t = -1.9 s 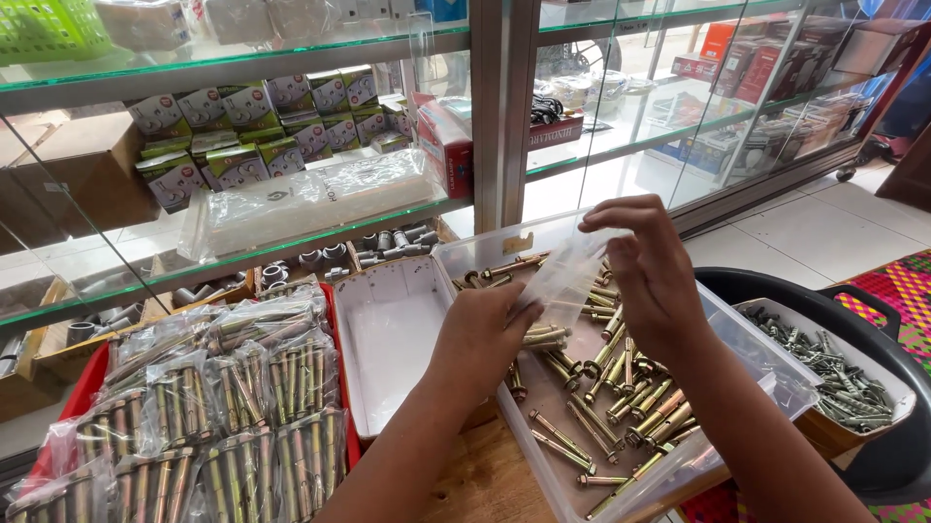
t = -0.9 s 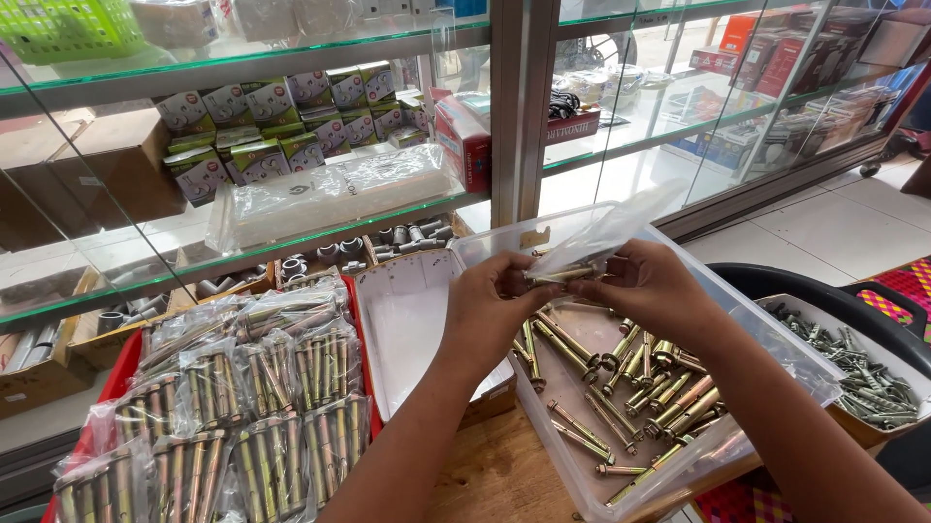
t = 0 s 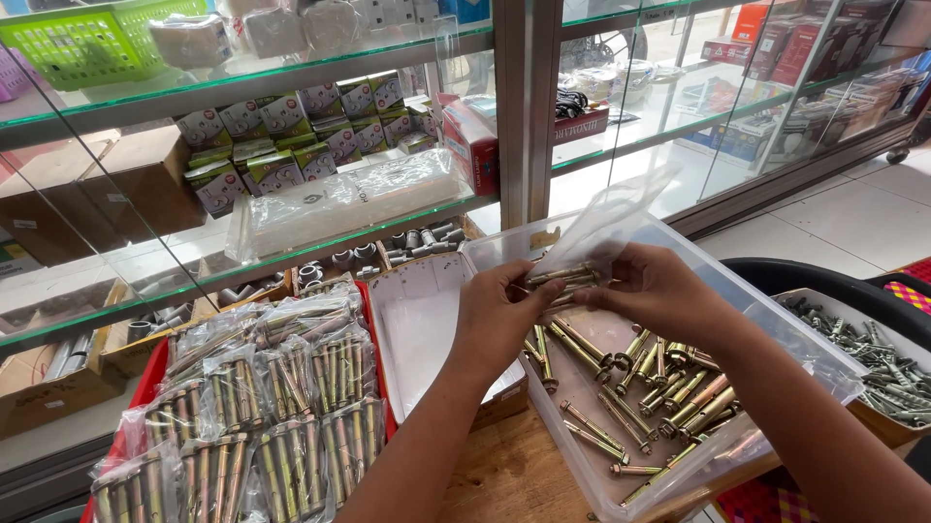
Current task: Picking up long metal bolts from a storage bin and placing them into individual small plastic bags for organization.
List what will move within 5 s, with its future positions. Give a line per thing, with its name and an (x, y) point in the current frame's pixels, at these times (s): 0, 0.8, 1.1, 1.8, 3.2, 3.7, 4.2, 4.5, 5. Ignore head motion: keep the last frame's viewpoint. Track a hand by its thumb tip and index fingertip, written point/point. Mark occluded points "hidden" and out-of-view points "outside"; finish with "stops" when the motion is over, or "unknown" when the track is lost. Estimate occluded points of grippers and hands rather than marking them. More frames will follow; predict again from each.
small clear plastic bag of bolts: (579, 261) (589, 277) (578, 260) (572, 262) (567, 264) (336, 305) (140, 389) (147, 377) (149, 415)
left hand: (558, 285)/(551, 276) (567, 296)/(560, 281) (567, 291)/(549, 291) (543, 264)/(540, 279) (559, 285)/(545, 275) (314, 282)/(300, 275) (107, 373)/(90, 373) (107, 380)/(102, 376) (136, 405)/(122, 393)
right hand: (583, 300)/(579, 267) (572, 293)/(568, 277) (582, 291)/(569, 271) (535, 334)/(560, 261) (577, 281)/(572, 280) (340, 282)/(327, 278) (141, 380)/(152, 376) (149, 383)/(175, 365) (161, 418)/(178, 389)

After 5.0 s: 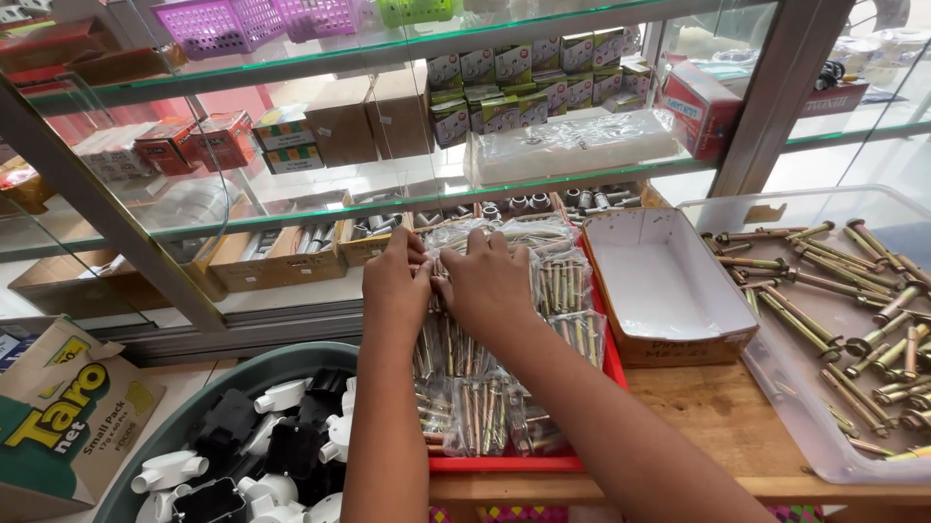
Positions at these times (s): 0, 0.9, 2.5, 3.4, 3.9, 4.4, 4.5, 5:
small clear plastic bag of bolts: (436, 276) hidden (463, 278) stops
small clear plastic bag for long bolts: hidden hidden (843, 237) outside (914, 252) outside outside (874, 229)
left hand: (430, 266)/(423, 255) (496, 259)/(478, 250) unknown
right hand: (441, 281)/(452, 264) (653, 280)/(651, 277) (914, 226)/(898, 212) outside outside outside/(921, 292) outside/(895, 288) outside

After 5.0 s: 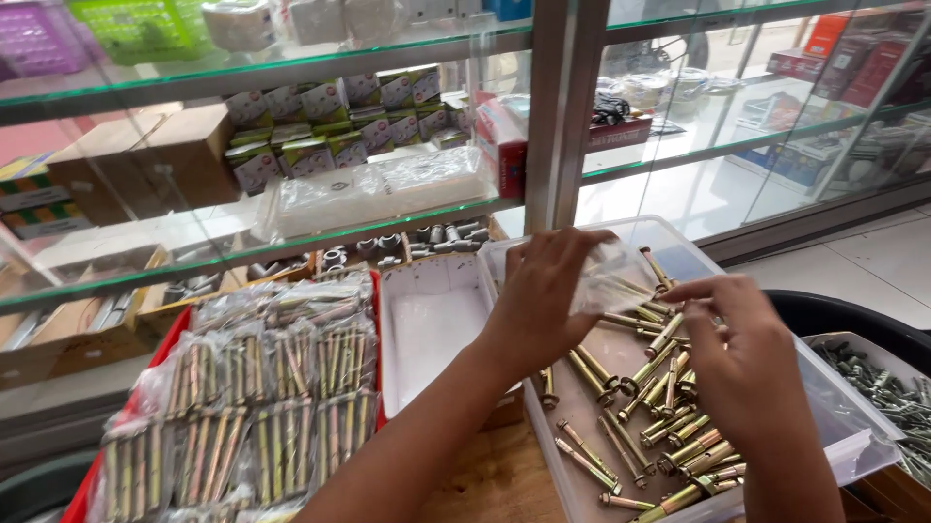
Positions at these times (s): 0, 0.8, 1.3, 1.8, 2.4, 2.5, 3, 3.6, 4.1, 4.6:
small clear plastic bag for long bolts: (604, 279) (618, 274) (637, 304) (615, 297) (598, 284) (608, 290) (587, 279) (565, 276) (574, 276) (576, 279)
long gold metal bolt: hidden (723, 288) (657, 295) (621, 291) (595, 309) (602, 313) (592, 328) hidden hidden hidden
long gold metal bolt: hidden hidden hidden hidden hidden hidden hidden hidden (626, 348) (613, 192)
left hand: (596, 315)/(608, 245) (611, 306)/(609, 241) (631, 326)/(633, 282) (620, 308)/(614, 286) (608, 256)/(608, 254) (611, 261)/(612, 257) (586, 258)/(596, 240) (568, 239)/(574, 227) (571, 238)/(573, 240) (582, 248)/(582, 243)
right hand: (695, 308)/(662, 302) (736, 272)/(761, 257) (654, 316)/(671, 288) (646, 327)/(635, 296) (608, 352)/(626, 306) (615, 340)/(622, 317) (638, 321)/(645, 306) (629, 388)/(610, 389) (624, 337)/(625, 327) (631, 164)/(644, 146)

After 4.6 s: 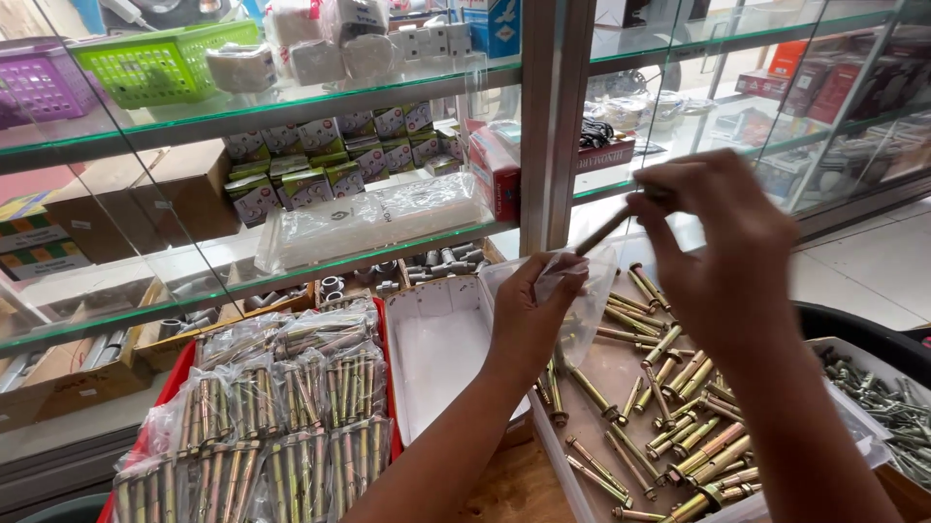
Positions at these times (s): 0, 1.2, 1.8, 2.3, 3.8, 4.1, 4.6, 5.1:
small clear plastic bag for long bolts: (579, 302) (576, 312) (575, 302) (550, 259) (551, 246) (566, 265) (576, 270) (565, 274)
long gold metal bolt: (614, 222) (583, 294) hidden hidden hidden hidden hidden hidden
long gold metal bolt: hidden hidden hidden hidden (656, 205) (628, 222) (596, 243) (576, 290)
left hand: (584, 272)/(583, 267) (569, 267)/(574, 265) (591, 297)/(576, 253) (575, 275)/(559, 265) (549, 274)/(555, 258) (565, 283)/(572, 272) (574, 284)/(578, 278) (565, 279)/(568, 265)
right hand: (629, 197)/(641, 181) (590, 273)/(570, 267) (594, 253)/(578, 259) (635, 228)/(654, 204) (684, 194)/(686, 175) (649, 217)/(649, 190) (597, 238)/(601, 211) (571, 275)/(569, 246)

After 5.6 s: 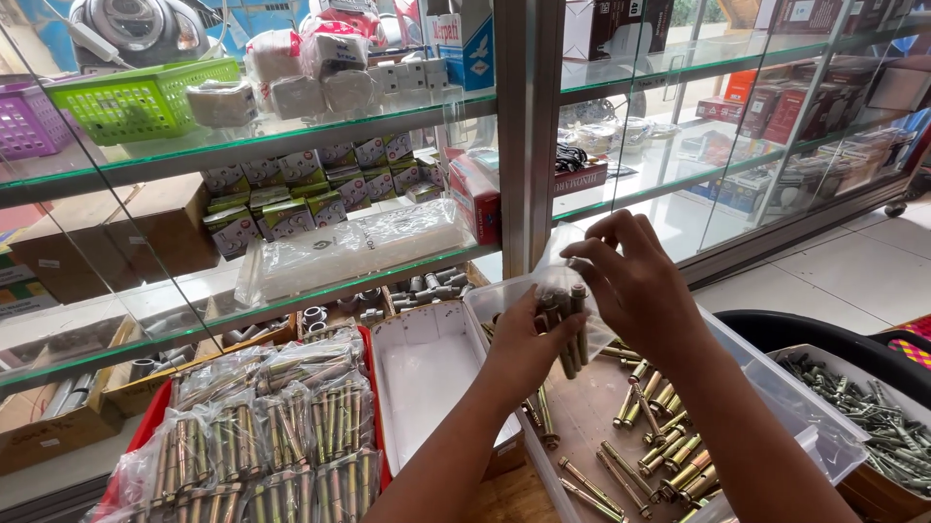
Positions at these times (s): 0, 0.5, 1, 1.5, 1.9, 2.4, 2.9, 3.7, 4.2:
small clear plastic bag for long bolts: (563, 312) (511, 285) (521, 281) (521, 279) (510, 269) (528, 281) (527, 283) (549, 282) (541, 279)
left hand: (583, 316)/(570, 295) (541, 273)/(529, 296) (533, 282)/(534, 295) (541, 274)/(540, 284) (520, 259)/(501, 254) (535, 281)/(531, 282) (532, 280)/(516, 284) (536, 287)/(548, 245) (549, 283)/(530, 259)
right hand: (576, 260)/(569, 257) (540, 312)/(556, 290) (515, 342)/(539, 310) (536, 326)/(552, 311) (548, 317)/(547, 306) (557, 323)/(554, 317) (551, 328)/(558, 333) (556, 308)/(558, 313) (555, 295)/(549, 275)

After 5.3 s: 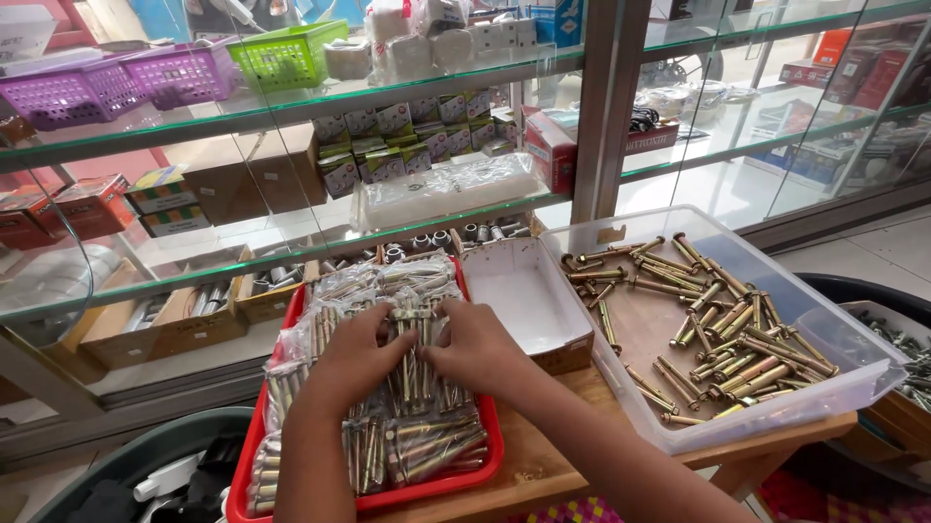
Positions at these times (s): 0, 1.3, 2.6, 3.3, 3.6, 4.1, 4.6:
small clear plastic bag for long bolts: (412, 353) hidden (391, 323) (391, 323) (391, 323) (391, 323) hidden
empty small clear plastic bag: hidden hidden (707, 266) (712, 265) (688, 279) (706, 263) (665, 267)
left hand: (416, 333)/(397, 317) (479, 339)/(475, 287) (692, 260)/(686, 247) (686, 245)/(696, 246) (683, 250)/(690, 245) (684, 256)/(694, 248) (634, 251)/(646, 235)
right hand: (428, 348)/(437, 317) (525, 284)/(533, 287) (698, 314)/(712, 286) (731, 284)/(765, 216) (743, 271)/(751, 219) (747, 277)/(758, 271) (714, 309)/(719, 313)

